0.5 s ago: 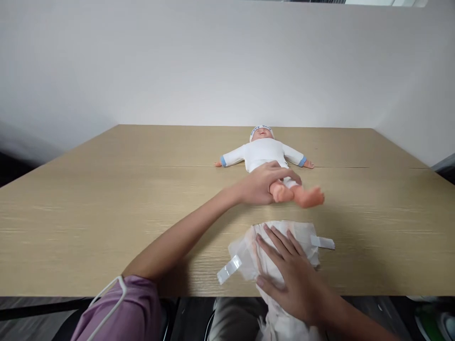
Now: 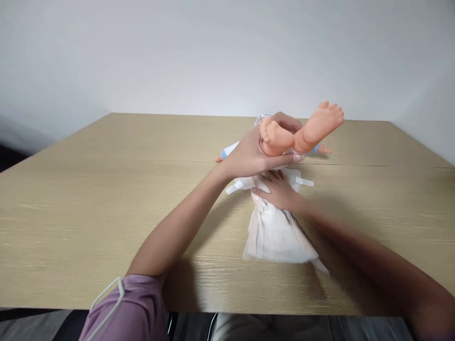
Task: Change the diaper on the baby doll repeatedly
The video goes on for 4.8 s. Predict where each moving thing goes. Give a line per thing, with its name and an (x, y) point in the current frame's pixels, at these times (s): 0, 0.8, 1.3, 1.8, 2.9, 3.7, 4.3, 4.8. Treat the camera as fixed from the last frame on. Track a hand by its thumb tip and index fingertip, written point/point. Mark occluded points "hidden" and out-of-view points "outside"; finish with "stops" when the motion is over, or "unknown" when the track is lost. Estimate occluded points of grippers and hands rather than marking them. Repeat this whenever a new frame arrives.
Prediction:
baby doll in white outfit: (270, 150) (280, 152) (276, 161) (274, 161) (275, 168) stops
white disposable diaper: (274, 216) (272, 198) (272, 198) (272, 198) (271, 175) (270, 185) stops
left hand: (305, 161)/(304, 134) (303, 182)/(302, 158) (248, 220)/(265, 201) (242, 209)/(262, 205) (261, 149)/(260, 160) (298, 174)/(292, 163) (295, 178)/(290, 163) (293, 176)/(294, 148)
right hand: (253, 194)/(253, 176) (289, 183)/(292, 168) (309, 205)/(293, 204) (310, 203)/(293, 203) (285, 155)/(284, 163) (300, 181)/(308, 182) (289, 163)/(295, 170) (294, 188)/(285, 167)

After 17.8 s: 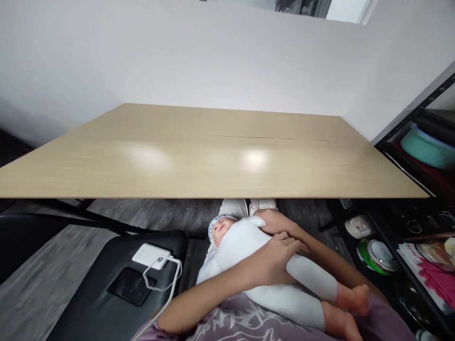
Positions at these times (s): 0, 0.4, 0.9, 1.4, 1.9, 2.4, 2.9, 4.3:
baby doll in white outfit: (255, 263) (255, 265) (268, 205) (259, 171) (250, 137) (249, 130) (251, 127) (251, 127)
right hand: (258, 225)/(254, 221) (256, 216)/(246, 208) (290, 185)/(289, 180) (281, 164)/(283, 160) (270, 138)/(272, 132) (271, 136)/(276, 127) (281, 247)/(277, 239) (267, 206)/(270, 210)

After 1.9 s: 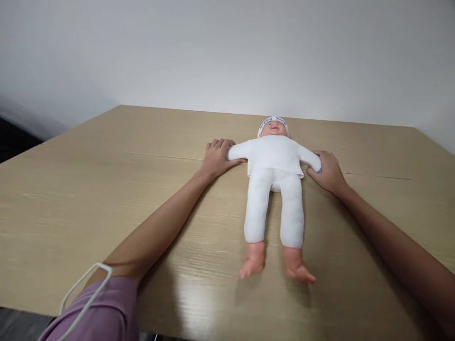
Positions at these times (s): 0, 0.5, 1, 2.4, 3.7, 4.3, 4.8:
baby doll in white outfit: (274, 166) (274, 153) (283, 161) (283, 161) (283, 161) (278, 153) (269, 149)
white disposable diaper: outside outside outside outside (289, 336) (280, 278) (272, 204)
left hand: (245, 160)/(233, 148) (237, 155)/(230, 145) outside outside (257, 220)/(284, 204) (323, 202)/(334, 180) (315, 166)/(325, 140)
right hand: (307, 167)/(309, 156) (309, 163)/(318, 148) outside outside (276, 305)/(266, 264) (264, 261)/(255, 232) (268, 153)/(263, 146)

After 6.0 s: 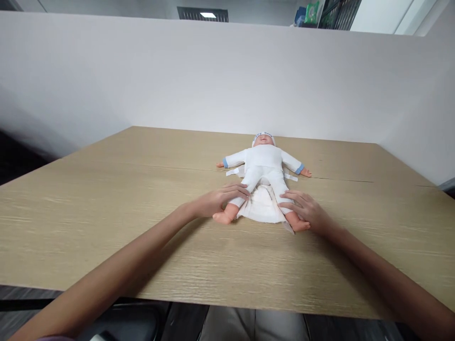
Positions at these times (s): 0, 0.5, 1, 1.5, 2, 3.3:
white disposable diaper: (262, 200) (262, 200) (263, 198) (266, 169) (264, 192) (263, 201)
left hand: (233, 214)/(249, 203) (239, 202)/(252, 201) (246, 209)/(249, 205) (257, 150)/(255, 156) (252, 169)/(250, 178) (285, 192)/(283, 176)
right hand: (295, 211)/(279, 207) (297, 204)/(280, 209) (284, 212)/(273, 204) unknown

